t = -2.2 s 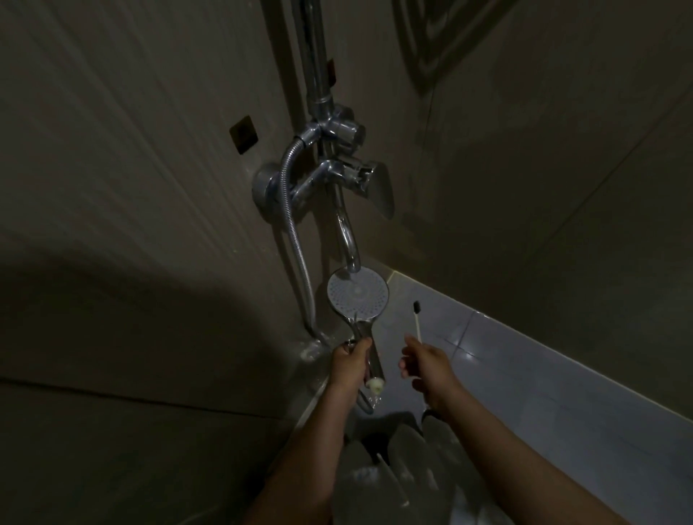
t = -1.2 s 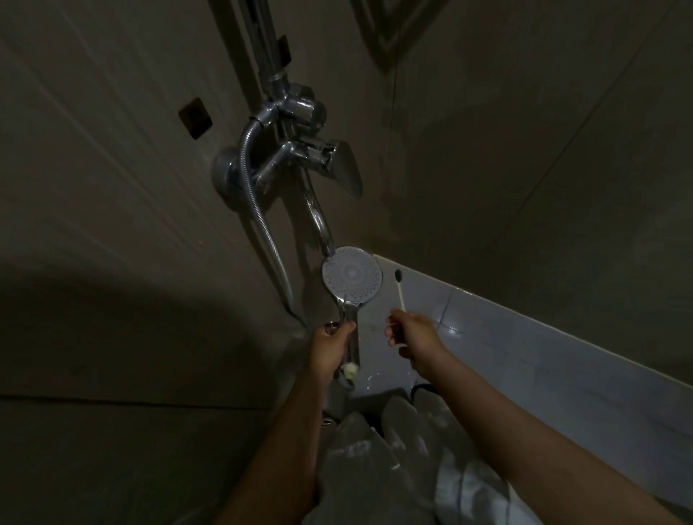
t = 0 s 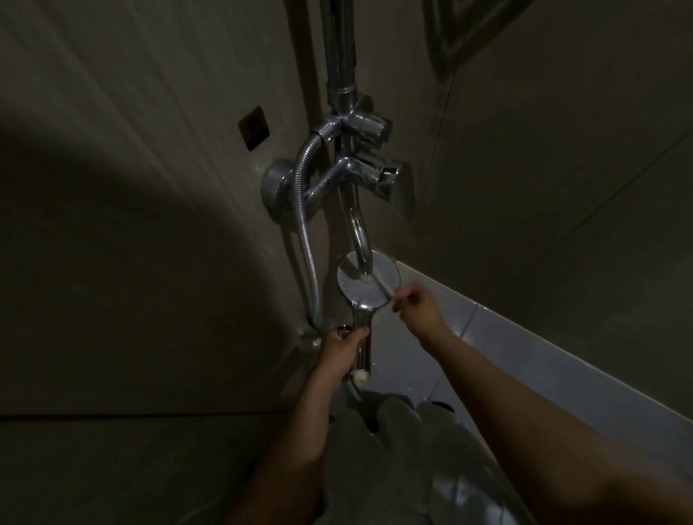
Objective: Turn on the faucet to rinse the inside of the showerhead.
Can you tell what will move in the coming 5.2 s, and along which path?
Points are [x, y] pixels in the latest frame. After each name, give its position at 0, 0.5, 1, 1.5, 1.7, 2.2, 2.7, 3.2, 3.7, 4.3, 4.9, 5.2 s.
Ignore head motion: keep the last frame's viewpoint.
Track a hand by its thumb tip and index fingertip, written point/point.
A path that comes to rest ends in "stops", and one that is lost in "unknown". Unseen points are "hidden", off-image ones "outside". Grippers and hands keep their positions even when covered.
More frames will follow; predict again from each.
chrome handheld showerhead: [367, 297] [368, 285] [360, 294] [375, 304] [369, 320] [381, 298] [379, 308] [374, 305] [368, 301] [380, 295] [422, 259] [441, 234]
white toothbrush with dark bristles: [390, 292] [386, 301] [401, 312] [434, 302] [443, 302] [463, 276] [456, 227] [443, 211] [431, 212] [459, 212] [534, 206] [553, 200]
metal shower hose with connector nut: [315, 305] [316, 301] [316, 303] [316, 309] [315, 316] [315, 316] [319, 319] [313, 322] [315, 318] [315, 312] [317, 298] [329, 300]
left hand: [365, 329]/[367, 338] [367, 317]/[373, 325] [363, 323]/[368, 330] [371, 337]/[373, 344] [365, 353]/[366, 363] [380, 332]/[380, 341] [380, 343]/[383, 352] [373, 339]/[374, 349] [367, 334]/[370, 342] [378, 326]/[379, 335] [423, 297]/[418, 290] [443, 281]/[435, 268]
right hand: [403, 298]/[396, 301] [403, 308]/[398, 311] [418, 324]/[412, 326] [445, 317]/[440, 319] [448, 317]/[445, 320] [466, 289]/[453, 290] [456, 236]/[440, 235] [439, 217]/[427, 222] [428, 217]/[417, 221] [452, 218]/[443, 218] [524, 220]/[517, 218] [542, 214]/[538, 212]

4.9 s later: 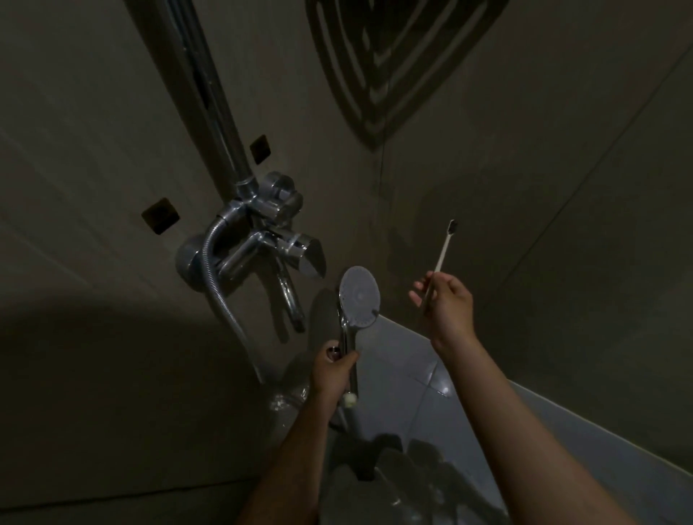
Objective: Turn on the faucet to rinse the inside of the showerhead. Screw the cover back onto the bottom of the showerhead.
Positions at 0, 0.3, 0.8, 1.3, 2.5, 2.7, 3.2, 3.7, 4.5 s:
chrome handheld showerhead: [355, 314] [370, 290] [400, 235] [470, 172] outside hidden hidden hidden hidden
white toothbrush with dark bristles: [440, 265] [459, 258] [477, 264] [501, 247] outside outside outside hidden hidden
metal shower hose with connector nut: [251, 359] [260, 361] [310, 371] [334, 376] outside outside outside outside outside
left hand: [358, 352]/[351, 345] [375, 335]/[365, 323] [411, 288]/[400, 279] [479, 244]/[462, 232] outside outside outside outside outside
right hand: [435, 277]/[426, 276] [453, 271]/[447, 269] [473, 271]/[469, 270] [499, 262]/[489, 253] outside outside outside unknown

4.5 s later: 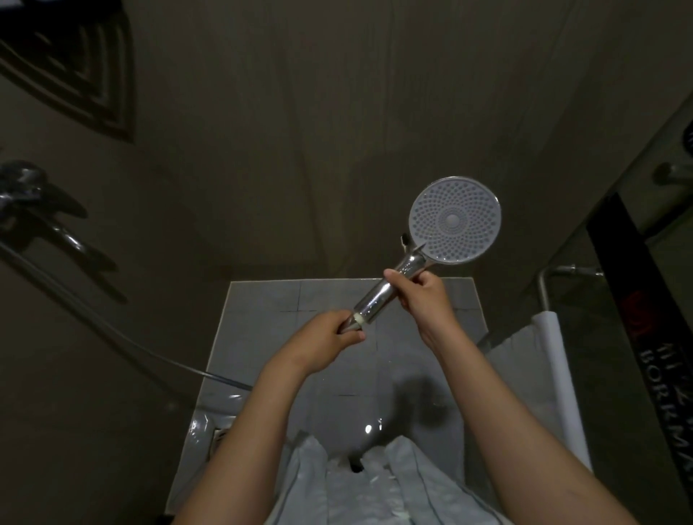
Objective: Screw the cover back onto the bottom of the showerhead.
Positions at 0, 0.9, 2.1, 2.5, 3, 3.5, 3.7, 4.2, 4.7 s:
chrome handheld showerhead: [437, 240] [454, 221] [469, 253] [469, 259] [466, 260] [458, 257] [451, 251] stops
white toothbrush with dark bristles: [407, 251] [410, 240] [424, 259] [423, 265] [422, 264] [419, 264] [414, 259] stops
metal shower hose with connector nut: [152, 353] [192, 328] [163, 352] [153, 365] [156, 353] [142, 351] [140, 347] [155, 335] [153, 346]
left hand: [366, 334]/[357, 337] [384, 316]/[385, 326] [363, 326]/[354, 314] [362, 332]/[354, 317] [359, 329]/[344, 320] [352, 325]/[348, 311] [350, 308]/[345, 306] [357, 312]/[346, 296] [354, 309]/[354, 292]
right hand: [387, 270]/[391, 273] [395, 262]/[411, 266] [404, 270]/[412, 275] [402, 276]/[411, 280] [394, 276]/[407, 282] [394, 273]/[408, 279] [389, 271]/[404, 278] [391, 264]/[402, 269] [393, 267]/[406, 271]

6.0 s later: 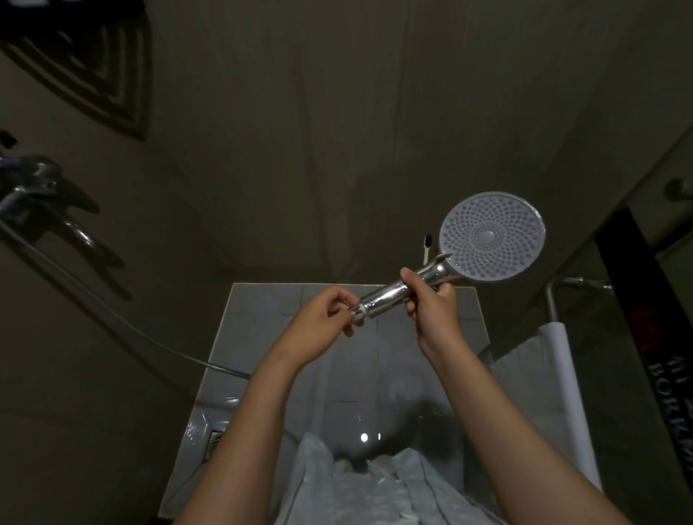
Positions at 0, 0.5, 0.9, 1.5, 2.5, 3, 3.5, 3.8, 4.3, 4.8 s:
chrome handheld showerhead: [467, 253] [475, 255] [474, 257] [471, 257] [472, 260] [471, 257] [469, 258] [471, 254] [485, 258] [485, 245]
white toothbrush with dark bristles: [426, 260] [432, 261] [429, 261] [430, 263] [431, 264] [433, 262] [428, 263] [429, 259] [438, 259] [438, 251]
left hand: [351, 311]/[358, 307] [358, 313]/[362, 328] [364, 323]/[351, 314] [364, 318]/[365, 328] [368, 331]/[354, 318] [364, 323]/[369, 334] [370, 328]/[366, 336] [359, 325]/[370, 339] [367, 323]/[362, 317] [374, 317]/[371, 333]
right hand: [402, 270]/[415, 275] [410, 270]/[424, 277] [409, 268]/[421, 275] [409, 270]/[422, 279] [410, 271]/[419, 279] [412, 272]/[422, 279] [406, 273]/[419, 279] [408, 270]/[419, 276] [416, 266]/[427, 275] [417, 258]/[428, 268]

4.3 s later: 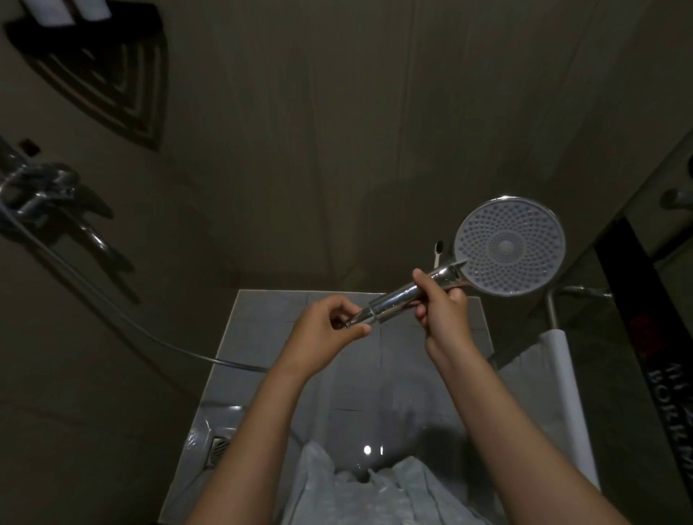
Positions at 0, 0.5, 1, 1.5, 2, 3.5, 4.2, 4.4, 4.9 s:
chrome handheld showerhead: [482, 263] [482, 251] [471, 243] [486, 245] [463, 228] [428, 226] [378, 182] [337, 161] [211, 121]
white toothbrush with dark bristles: [436, 264] [437, 255] [426, 250] [452, 246] [421, 241] hidden [340, 240] [306, 238] [197, 194]
metal shower hose with connector nut: [168, 346] [164, 348] [170, 338] [182, 343] [180, 339] [173, 346] [193, 347] [186, 344] [122, 313]
left hand: [367, 326]/[362, 319] [373, 319]/[370, 335] [368, 309]/[382, 327] [391, 309]/[379, 303] [376, 322]/[382, 338] [376, 313]/[359, 311] [348, 286]/[350, 285] [322, 268]/[317, 255] [221, 231]/[196, 204]
right hand: [415, 271]/[425, 279] [416, 263]/[427, 272] [408, 258]/[419, 269] [425, 257]/[435, 266] [403, 255]/[415, 262] [375, 251]/[385, 262] [331, 256]/[339, 267] [306, 245]/[301, 261] [198, 205]/[198, 222]

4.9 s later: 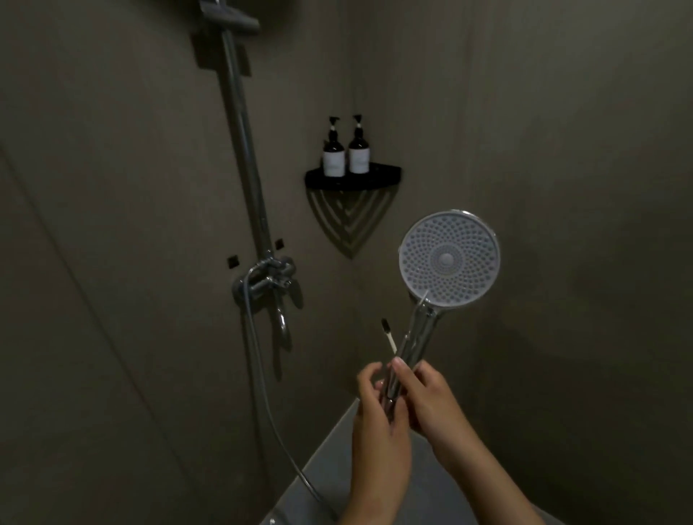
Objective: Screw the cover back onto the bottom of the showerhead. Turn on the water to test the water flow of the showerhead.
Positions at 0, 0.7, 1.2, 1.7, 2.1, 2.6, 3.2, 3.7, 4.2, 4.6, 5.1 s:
chrome handheld showerhead: [436, 287] [337, 242] [349, 236] [337, 248] [339, 242] [343, 236] [341, 236] [344, 238] [350, 243] [356, 250] [369, 254]
white toothbrush with dark bristles: [394, 349] [317, 279] [331, 269] [322, 279] [325, 270] [330, 266] [328, 267] [330, 269] [340, 268] [351, 273] [362, 278]
metal shower hose with connector nut: [285, 449] [302, 343] [316, 324] [315, 336] [320, 339] [318, 337] [311, 340] [309, 342] [313, 348] [315, 356] [304, 368]
left hand: [402, 396]/[392, 362] [303, 293]/[305, 289] [280, 266]/[290, 263] [282, 261]/[286, 257] [284, 262]/[286, 261] [279, 263]/[290, 255] [281, 266]/[290, 259] [280, 264]/[284, 265] [272, 295]/[278, 297] [281, 293]/[287, 303] [282, 295]/[287, 304]
right hand: [392, 361]/[384, 375] [315, 285]/[315, 295] [330, 274]/[328, 282] [322, 283]/[322, 295] [324, 278]/[324, 290] [329, 273]/[329, 281] [327, 272]/[327, 283] [328, 274]/[329, 284] [337, 281]/[338, 288] [346, 288]/[349, 293] [354, 292]/[360, 300]

